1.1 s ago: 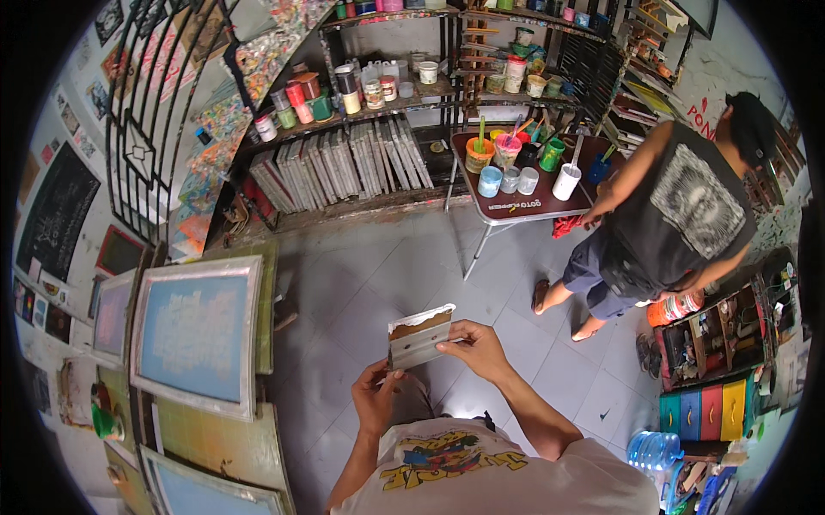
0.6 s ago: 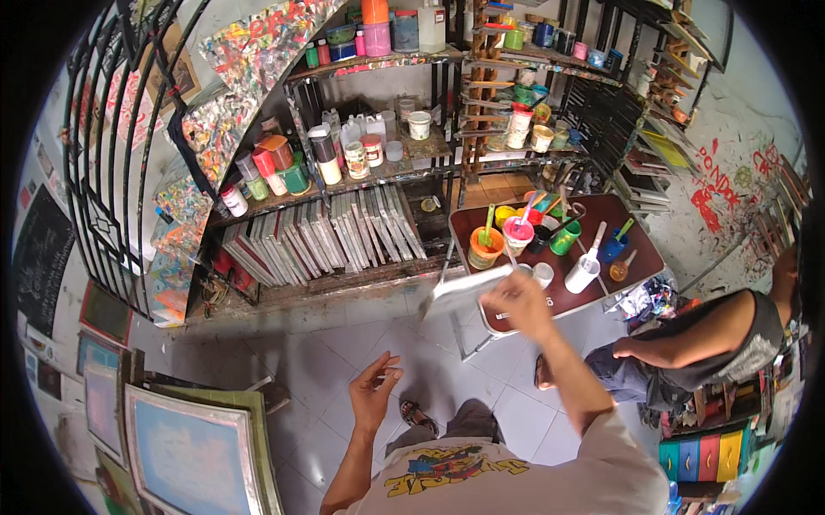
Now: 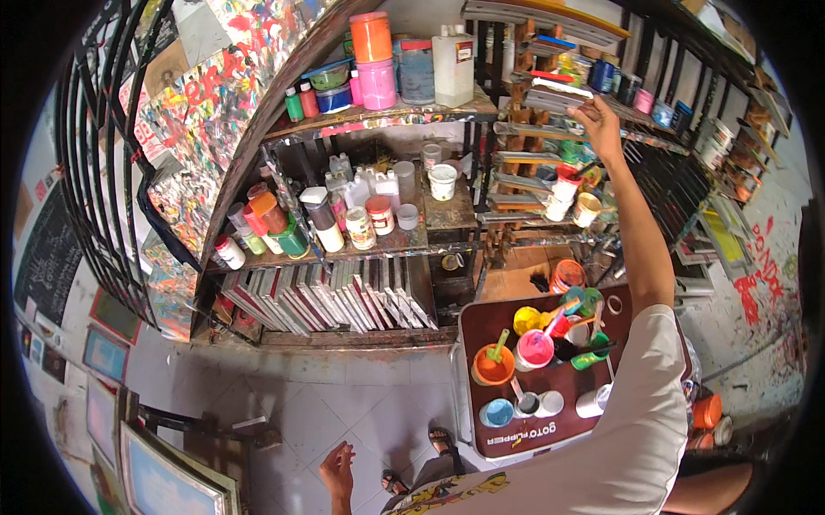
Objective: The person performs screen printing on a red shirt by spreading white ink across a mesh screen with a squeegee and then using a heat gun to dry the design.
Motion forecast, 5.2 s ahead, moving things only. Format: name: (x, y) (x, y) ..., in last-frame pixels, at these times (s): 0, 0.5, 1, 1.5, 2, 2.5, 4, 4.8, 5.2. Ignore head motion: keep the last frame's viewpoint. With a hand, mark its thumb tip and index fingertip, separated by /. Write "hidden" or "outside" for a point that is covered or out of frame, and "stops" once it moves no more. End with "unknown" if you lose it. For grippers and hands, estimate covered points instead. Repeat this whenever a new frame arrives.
squeegee with white ink: (558, 98) (541, 105) hidden hidden hidden hidden hidden hidden hidden
left hand: (346, 447)/(344, 443) (357, 452)/(359, 453) outside outside unknown
right hand: (570, 108)/(578, 104) (548, 109)/(552, 100) (602, 183)/(609, 165) outside outside outside unknown

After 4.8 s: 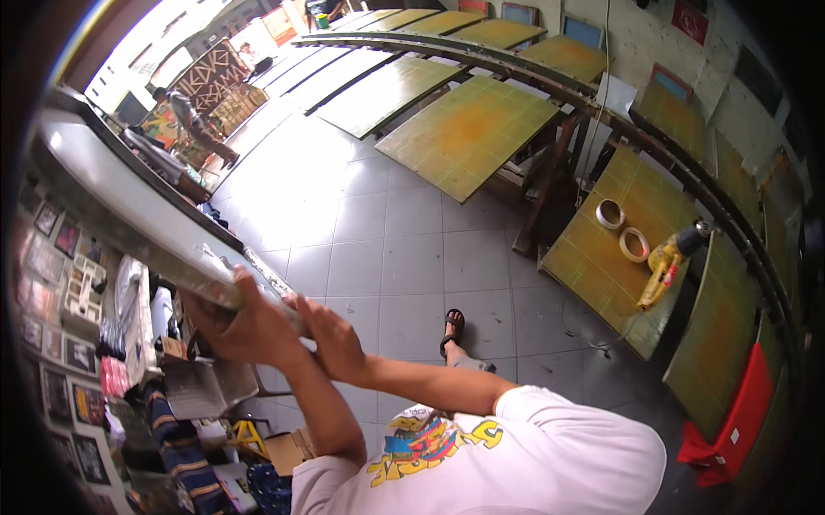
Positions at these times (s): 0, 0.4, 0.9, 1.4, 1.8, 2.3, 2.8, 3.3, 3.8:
blue mesh screen with green frame and small logo stencil: (152, 206) (347, 32) (440, 91) (443, 111) (441, 117) stops
left hand: (233, 271)/(183, 280) (224, 77)/(217, 80) (371, 87)/(368, 102) (384, 108)/(373, 120) (381, 111)/(375, 118) (369, 114)/(363, 105) (371, 114)/(373, 109) stops
right hand: (295, 342)/(291, 298) (415, 77)/(428, 66) (494, 143)/(484, 164) (490, 162)/(483, 180) (486, 160)/(493, 170) (467, 155)/(489, 150) (456, 156)/(478, 157) stops

